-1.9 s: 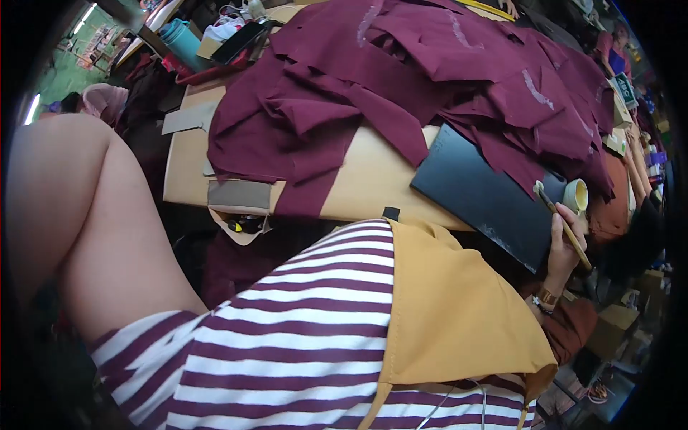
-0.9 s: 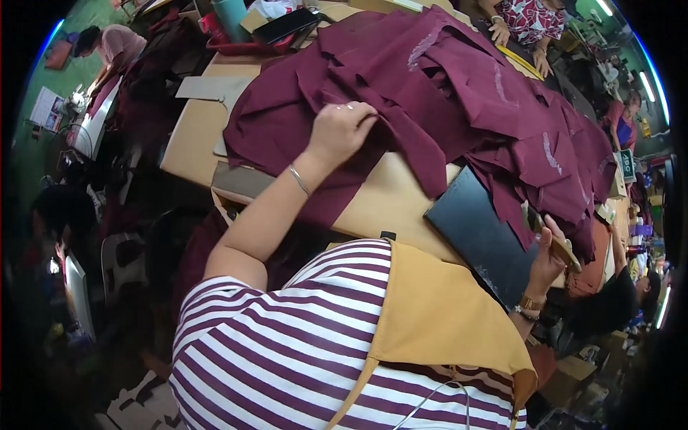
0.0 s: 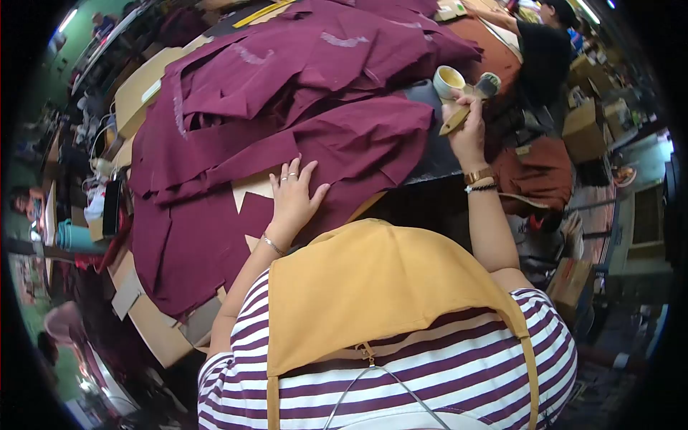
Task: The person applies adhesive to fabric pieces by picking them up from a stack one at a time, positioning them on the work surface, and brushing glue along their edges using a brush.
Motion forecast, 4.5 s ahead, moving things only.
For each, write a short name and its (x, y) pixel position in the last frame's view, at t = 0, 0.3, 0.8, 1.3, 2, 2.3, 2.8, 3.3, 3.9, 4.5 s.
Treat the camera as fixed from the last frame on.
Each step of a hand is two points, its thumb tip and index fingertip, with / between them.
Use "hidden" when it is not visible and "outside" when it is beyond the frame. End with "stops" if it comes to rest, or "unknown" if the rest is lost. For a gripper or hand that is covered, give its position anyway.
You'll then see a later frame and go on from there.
wooden-handled glue brush: (466, 107) (435, 159) (452, 158) (479, 148) (528, 151) (546, 158) (550, 161) (481, 153) (440, 162) (445, 156)
maroon fabric panel: (355, 150) (370, 144) (409, 130) (423, 136) (431, 144) (449, 155) (450, 158) (431, 149) (443, 159) (447, 163)
left hand: (325, 188)/(312, 163) (354, 185)/(350, 157) (389, 135)/(388, 138) (374, 163)/(367, 159) (338, 184)/(339, 163) (357, 198)/(342, 186) (361, 210)/(359, 201) (377, 172)/(374, 177) (399, 201)/(401, 183) (409, 174)/(407, 171)
right hand: (439, 108)/(455, 102) (406, 175)/(427, 160) (407, 173)/(440, 160) (451, 151)/(464, 147) (511, 150)/(516, 151) (529, 154)/(535, 156) (537, 156)/(541, 157) (441, 194)/(475, 161) (414, 183)/(435, 172) (426, 175)/(441, 161)

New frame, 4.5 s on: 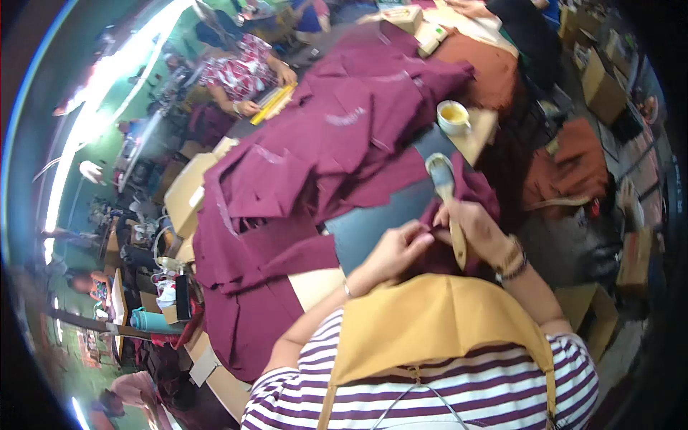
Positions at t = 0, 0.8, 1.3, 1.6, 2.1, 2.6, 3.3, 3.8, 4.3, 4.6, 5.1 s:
wooden-handled glue brush: (450, 211) (472, 190) (452, 206) (478, 197) (580, 169) (565, 160) (622, 182) (638, 194) (598, 120) (519, 221) (497, 169)
maroon fabric panel: (457, 215) (446, 235) (450, 199) (443, 195) (477, 201) (510, 187) (545, 201) (528, 233) (484, 142) (415, 195) (412, 201)
left hand: (425, 236)/(426, 232) (414, 222)/(421, 228) (413, 220)/(424, 217) (415, 232)/(414, 221) (414, 241)/(420, 231) (408, 215)/(407, 191) (478, 205)/(479, 188) (460, 259)/(463, 248) (328, 92)/(334, 79) (335, 249)/(344, 241) (401, 226)/(393, 198)
right hand: (439, 234)/(448, 217) (452, 203)/(467, 189) (422, 239)/(446, 208) (463, 211)/(468, 202) (551, 160)/(565, 169) (544, 157)/(556, 158) (603, 162)/(616, 166) (619, 180)/(630, 188) (605, 79)/(599, 93) (513, 224)/(512, 226) (481, 180)/(492, 170)

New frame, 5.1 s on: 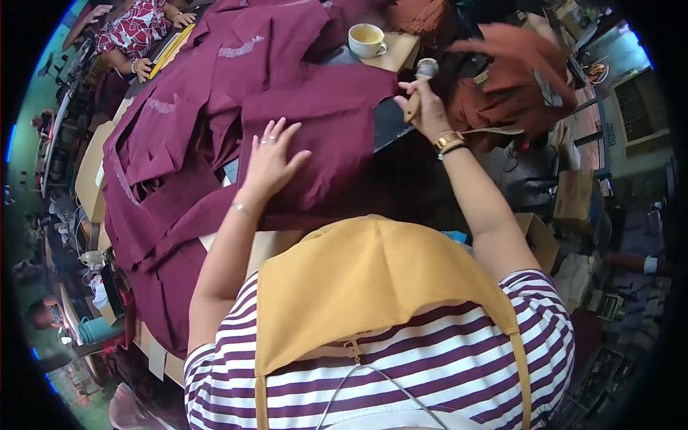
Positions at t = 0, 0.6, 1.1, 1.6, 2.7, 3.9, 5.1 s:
wooden-handled glue brush: (418, 90) (396, 20) (389, 12) (463, 7) (425, 118) (424, 132) (418, 129)
maroon fabric panel: (317, 129) (328, 129) (322, 129) hidden (331, 129) (317, 134) (316, 127)
left hand: (306, 158)/(295, 128) (338, 176)/(323, 136) (328, 173)/(311, 138) unknown
right hand: (400, 102)/(412, 90) (384, 24)/(386, 24) (376, 17)/(380, 18) (442, 9)/(443, 10) (422, 123)/(425, 121) (418, 135)/(422, 131) (415, 130)/(418, 129)

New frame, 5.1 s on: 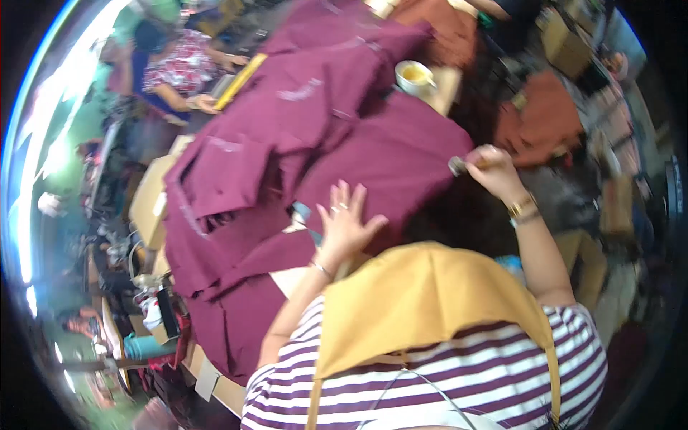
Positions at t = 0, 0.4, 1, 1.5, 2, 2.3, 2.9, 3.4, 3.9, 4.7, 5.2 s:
wooden-handled glue brush: (473, 163) (483, 160) (462, 179) (469, 176) (471, 179) (458, 188) (441, 202) (408, 214) (418, 215) (520, 143) (552, 161)
maroon fabric panel: (382, 167) (390, 163) (379, 171) (385, 170) (389, 167) (387, 174) (391, 171) (397, 165) (396, 166) (399, 161) (398, 58)
left hand: (382, 222)/(358, 188) (377, 214)/(356, 176) (373, 248)/(375, 231) (372, 222)/(363, 185) (370, 219)/(363, 177) (375, 248)/(359, 191) (361, 255)/(359, 197) (360, 250)/(366, 185) (356, 240)/(371, 176) (352, 211)/(334, 201) outside
right hand: (470, 165)/(473, 163) (475, 165)/(477, 160) (455, 183)/(456, 177) (468, 177)/(468, 174) (462, 182)/(464, 178) (452, 191)/(453, 186) (433, 205)/(434, 201) (408, 215)/(408, 210) (415, 219)/(413, 215) (511, 138)/(507, 134) (546, 156)/(542, 154)

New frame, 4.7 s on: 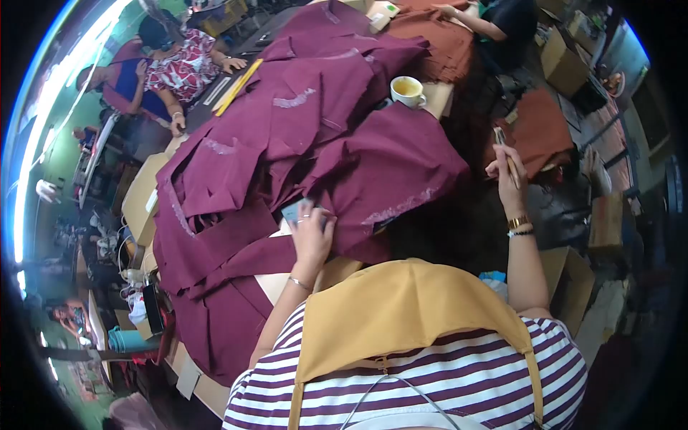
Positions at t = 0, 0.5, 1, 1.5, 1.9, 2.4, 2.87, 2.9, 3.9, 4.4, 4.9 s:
wooden-handled glue brush: (506, 157) (540, 176) (551, 186) (497, 138) (451, 135) (463, 146) (493, 146) (497, 148) (547, 96) (536, 99) (528, 101)
maroon fabric panel: (387, 172) (390, 70) (291, 60) (229, 157) (229, 157) (229, 157) (229, 157) (229, 157) hidden hidden hidden
maroon fabric panel: (217, 322) (217, 322) (217, 322) (217, 322) (233, 344) (221, 328) (208, 191) (232, 174) (404, 129) (507, 104) (303, 127)
left hand: (337, 219)/(320, 208) (311, 1)/(305, 6) (301, 77)/(292, 80) (320, 236)/(312, 225) (239, 308)/(229, 311) (193, 318)/(197, 319) (165, 179)/(160, 155) (190, 161)/(187, 136) (325, 125)/(325, 113) (389, 104)/(389, 89) (60, 248)/(44, 249)
right hand: (497, 152)/(493, 148) (533, 171)/(530, 169) (546, 181)/(542, 178) (487, 138)/(482, 134) (439, 138)/(435, 132) (449, 149)/(447, 143) (466, 153)/(479, 139) (465, 156)/(482, 139) (519, 84)/(532, 84) unknown

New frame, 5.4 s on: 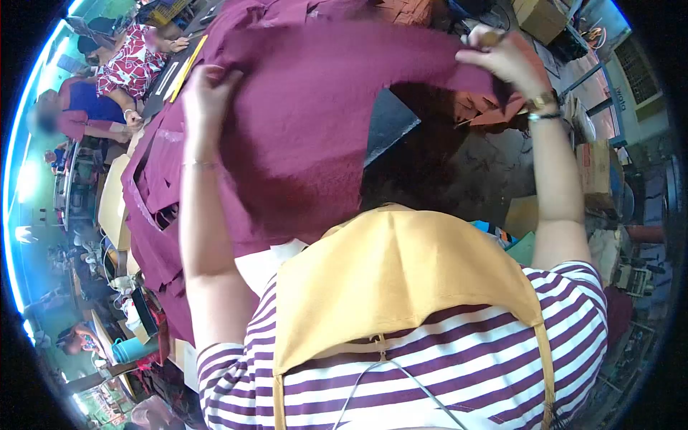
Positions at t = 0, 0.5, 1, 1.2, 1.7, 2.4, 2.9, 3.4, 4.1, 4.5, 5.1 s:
wooden-handled glue brush: (486, 39) (455, 44) (363, 19) (364, 20) (384, 7) (477, 63) (424, 123) (448, 114) (440, 109) (426, 108) (425, 105)
maroon fabric panel: (306, 124) (334, 137) (329, 131) (325, 131) (327, 129) (334, 142) (330, 150) (329, 150) (327, 151) (328, 143) (312, 150)
left hand: (238, 75)/(220, 61) (345, 167)/(318, 133) (348, 178)/(320, 146) (347, 178)/(320, 146) (330, 166)/(314, 141) (337, 167)/(317, 134) (337, 172)/(314, 140) unknown
right hand: (459, 56)/(477, 49) (443, 37)/(436, 31) (353, 28)/(361, 24) (353, 28)/(365, 30) (377, 11)/(380, 13) (492, 63)/(481, 58) (422, 124)/(425, 120) (440, 115)/(447, 113) (432, 114)/(434, 111) (419, 114)/(421, 110) (420, 111)/(420, 107)

